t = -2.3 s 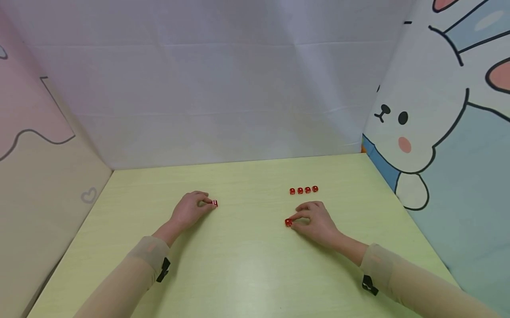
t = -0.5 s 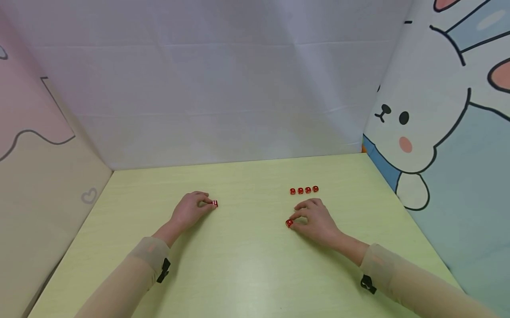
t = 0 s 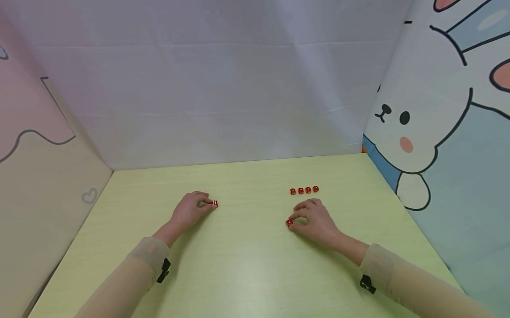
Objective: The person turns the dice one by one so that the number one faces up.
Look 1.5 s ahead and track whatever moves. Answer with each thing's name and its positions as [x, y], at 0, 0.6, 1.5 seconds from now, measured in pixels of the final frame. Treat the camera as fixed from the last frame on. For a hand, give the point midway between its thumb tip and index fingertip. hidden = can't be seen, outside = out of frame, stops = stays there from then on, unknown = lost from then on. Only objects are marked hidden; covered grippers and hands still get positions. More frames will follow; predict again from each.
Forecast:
red die: [289, 223] [298, 217] hidden
right hand: [288, 225] [298, 218] unknown

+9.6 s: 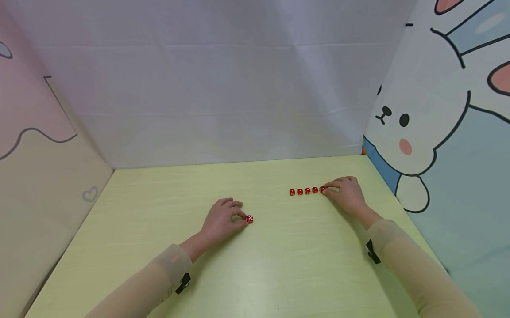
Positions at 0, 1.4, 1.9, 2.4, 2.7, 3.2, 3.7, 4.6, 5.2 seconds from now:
red die: [249, 219] [248, 219] [248, 219] [247, 218] [249, 213] [253, 205] [258, 211] [256, 219] [254, 219]
left hand: [245, 223] [243, 220] [244, 222] [245, 221] [247, 216] [250, 209] [254, 212] [252, 221] [251, 222]

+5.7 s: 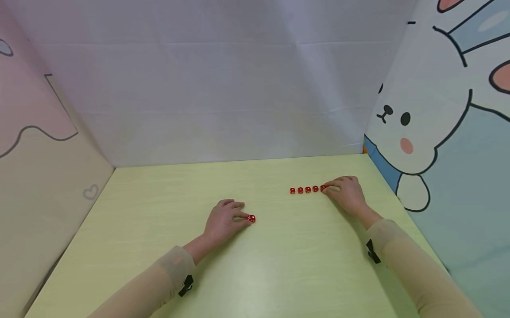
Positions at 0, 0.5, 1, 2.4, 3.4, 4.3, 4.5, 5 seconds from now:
red die: [252, 218] [249, 220] [248, 220] [249, 220] [260, 195] [276, 185] [279, 187] [284, 190]
left hand: [248, 222] [246, 222] [243, 218] [246, 221] [256, 197] [273, 187] [276, 189] [280, 191]

